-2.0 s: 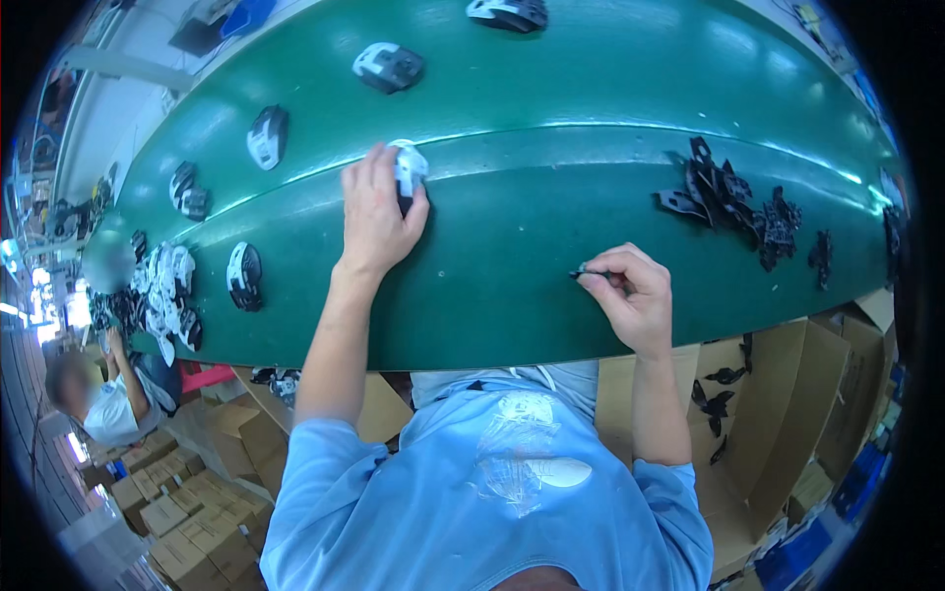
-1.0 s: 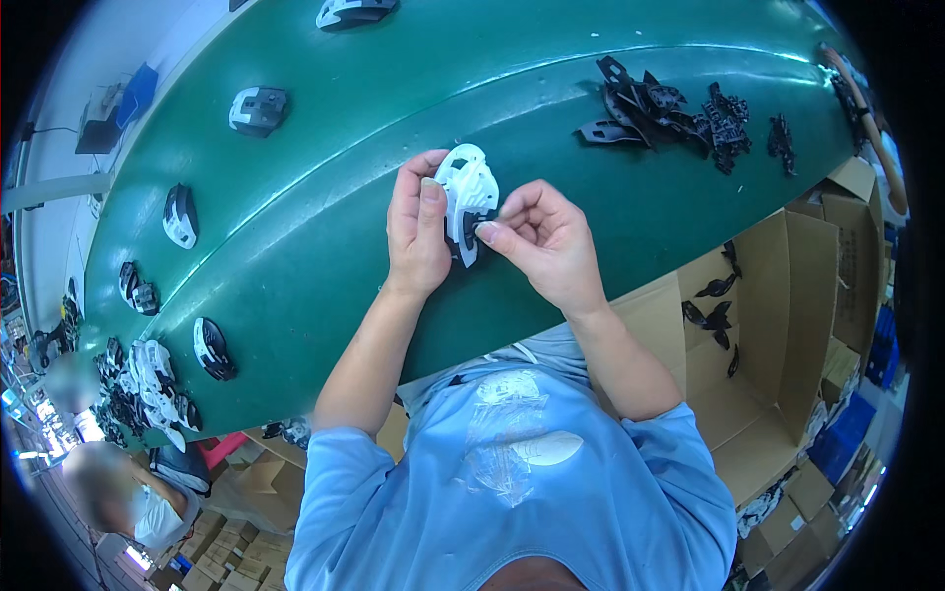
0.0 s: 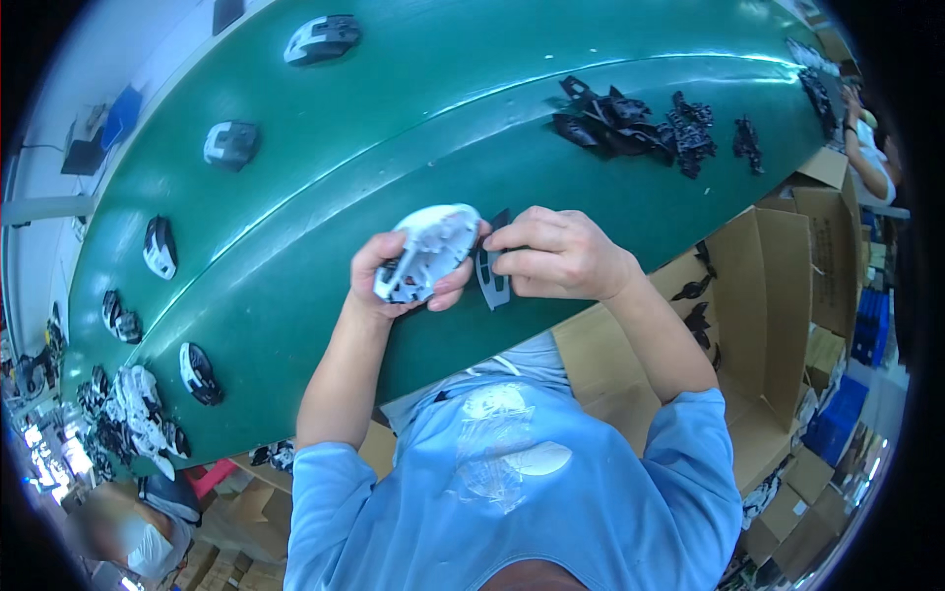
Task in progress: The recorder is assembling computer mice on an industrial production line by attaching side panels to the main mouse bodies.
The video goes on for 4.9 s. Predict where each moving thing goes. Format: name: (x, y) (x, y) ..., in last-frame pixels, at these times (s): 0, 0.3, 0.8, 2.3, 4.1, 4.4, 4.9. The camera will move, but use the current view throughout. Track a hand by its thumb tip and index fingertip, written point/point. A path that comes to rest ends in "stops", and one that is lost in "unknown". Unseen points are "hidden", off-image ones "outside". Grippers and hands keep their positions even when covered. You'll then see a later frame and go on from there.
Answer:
white and black mouse body: (428, 253) (421, 229) (422, 220) (465, 234) (324, 88) stops
white and black mouse body: (199, 374) (199, 374) (199, 374) (199, 374) (321, 260) (314, 266) (286, 280)
small black plastic insert: (416, 264) (407, 264) (434, 238) hidden hidden hidden hidden
black side panel: (493, 266) (468, 202) (455, 206) (479, 250) hidden hidden hidden
small black plastic insert: hidden hidden hidden hidden (531, 229) (551, 228) (548, 223)
left hand: (393, 226)/(478, 213) (404, 215)/(459, 181) (379, 203)/(409, 170) (475, 236)/(456, 202) (347, 275)/(293, 238) (335, 274)/(287, 249) (304, 291)/(252, 274)
right hand: (519, 259)/(507, 257) (503, 234)/(500, 218) (476, 251)/(474, 216) (459, 267)/(470, 210) (536, 222)/(538, 214) (558, 218)/(557, 213) (558, 214)/(557, 207)

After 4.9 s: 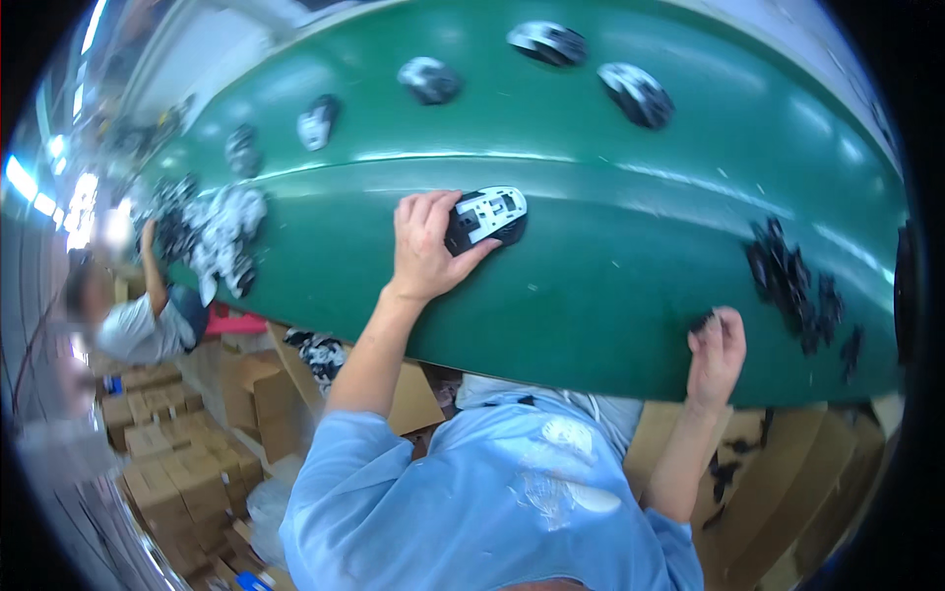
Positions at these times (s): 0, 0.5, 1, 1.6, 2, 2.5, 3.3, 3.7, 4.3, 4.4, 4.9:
white and black mouse body: (487, 217) (356, 214) (608, 281) (585, 334) (571, 383) (571, 349) (318, 218) (338, 222) stops
small black plastic insert: (701, 322) (696, 307) (676, 292) stops
left hand: (487, 236)/(455, 190) (380, 218)/(344, 208) (565, 247)/(587, 252) (582, 287)/(599, 303) (583, 325)/(607, 350) (545, 315)/(546, 310) (330, 218)/(320, 210) (352, 202)/(344, 198) (555, 236)/(552, 231) (593, 236)/(593, 232) (615, 345)/(614, 345)
right hand: (713, 321)/(715, 315) (694, 311)/(699, 302) (606, 279)/(610, 288) (578, 380)/(600, 344) (584, 413)/(596, 390) (546, 381)/(586, 347) (612, 409)/(623, 406) (700, 483)/(727, 489) (709, 427)/(728, 431) (685, 435)/(703, 431) (751, 390)/(768, 396)

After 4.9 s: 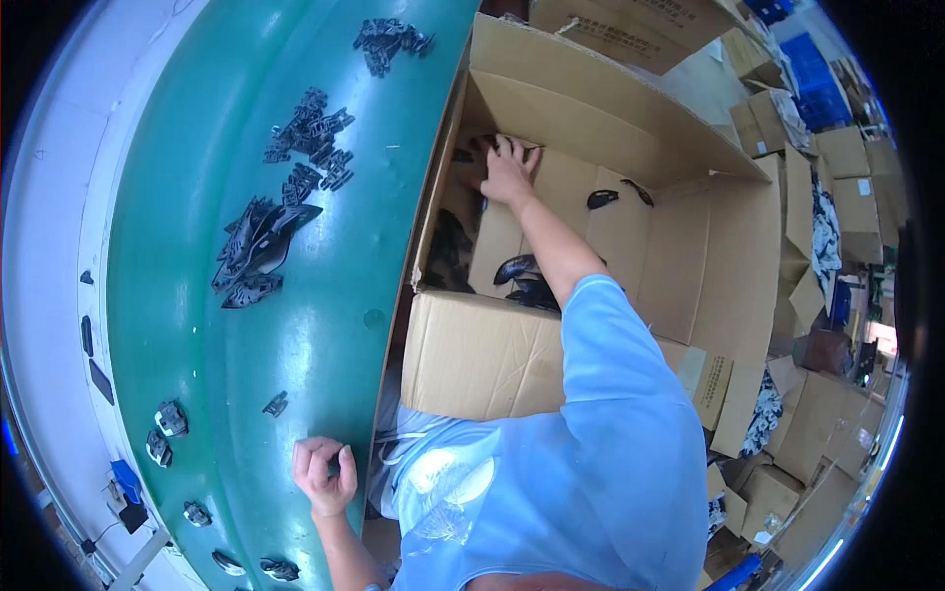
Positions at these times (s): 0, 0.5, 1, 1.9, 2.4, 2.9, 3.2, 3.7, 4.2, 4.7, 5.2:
small black plastic insert: (276, 403) (276, 403) (276, 403) (306, 362) hidden hidden hidden hidden hidden hidden hidden
bunch of black side panels: hidden (457, 283) (446, 278) (466, 272) (491, 202) (252, 312) (294, 313) (294, 313) (294, 313) (294, 313) hidden
bunch of black side panels: hidden hidden hidden hidden (562, 285) (562, 285) (562, 285) (545, 294) (562, 303) (506, 209) (257, 346)
left hand: (338, 443)/(335, 448) (331, 448)/(329, 454) (341, 445)/(338, 449) (310, 354)/(298, 353) (260, 376)/(247, 371) (233, 333)/(214, 325) (236, 332)/(222, 328) (241, 330)/(227, 326) (245, 328)/(229, 324) (237, 336)/(223, 331) (213, 347)/(196, 338)
right hand: (474, 169)/(486, 139) (465, 196)/(472, 166) (449, 291)/(464, 270) (466, 286)/(473, 273) (460, 235)/(455, 227) (262, 346)/(234, 324) (527, 196)/(534, 162) (536, 310)/(535, 272) (538, 311)/(536, 292) (488, 236)/(471, 200) (252, 332)/(222, 322)

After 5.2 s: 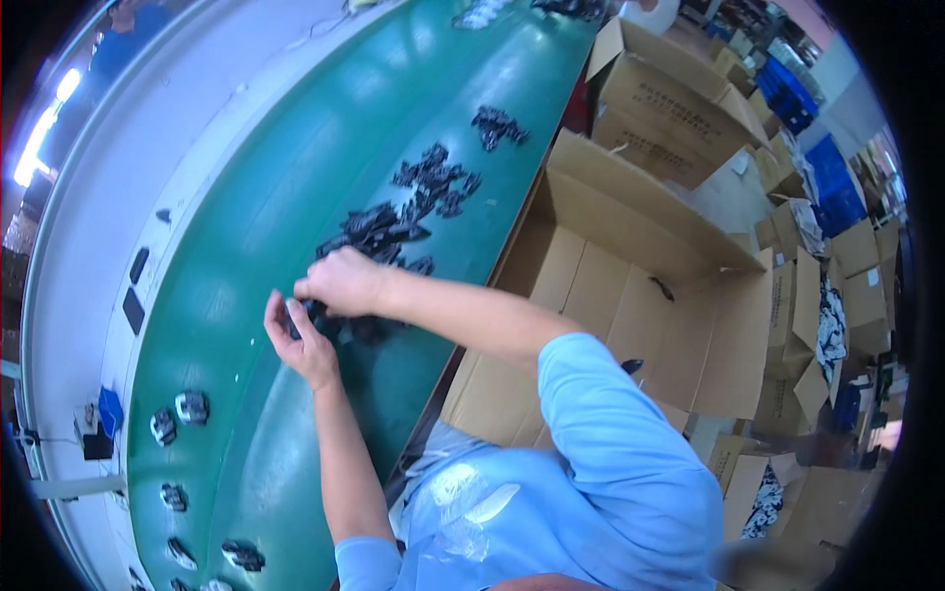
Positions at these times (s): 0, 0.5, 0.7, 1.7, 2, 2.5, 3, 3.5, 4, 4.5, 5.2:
bunch of black side panels: (340, 313) (361, 311) (361, 311) hidden hidden hidden hidden hidden hidden hidden hidden
bunch of black side panels: hidden hidden hidden (613, 345) (610, 347) (570, 319) (567, 324) (576, 351) (586, 351) (498, 270) (365, 285)
left hand: (294, 303)/(276, 293) (306, 300)/(303, 300) (296, 302)/(288, 301) (573, 411)/(564, 354) (570, 410)/(563, 352) (569, 410)/(564, 354) (569, 409)/(562, 355) (569, 407)/(562, 352) (570, 407)/(565, 353) (495, 359)/(436, 311) (323, 273)/(303, 265)
right hand: (329, 310)/(306, 291) (343, 331)/(302, 285) (373, 293)/(348, 247) (647, 295)/(664, 280) (612, 367)/(624, 357) (565, 339)/(573, 333) (551, 357)/(563, 317) (562, 366)/(566, 352) (581, 362)/(582, 350) (515, 287)/(506, 261) (349, 294)/(320, 250)

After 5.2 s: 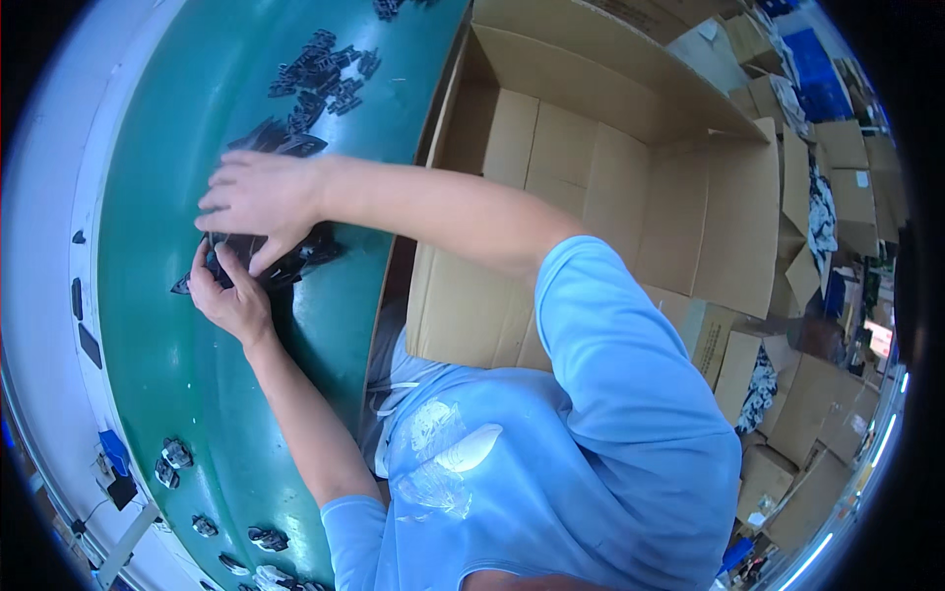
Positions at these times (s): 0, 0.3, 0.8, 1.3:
bunch of black side panels: (258, 251) (276, 237) (276, 237) hidden
bunch of black side panels: (485, 210) (485, 210) (466, 211) (483, 228)
black side panel: hidden (376, 216) (388, 202) (352, 199)
left hand: (223, 245)/(202, 242) (208, 269)/(182, 269) (394, 226)/(384, 188) (324, 238)/(309, 203)
right hand: (256, 258)/(206, 224) (441, 96)/(454, 63) (469, 238)/(461, 201) (488, 244)/(470, 220)

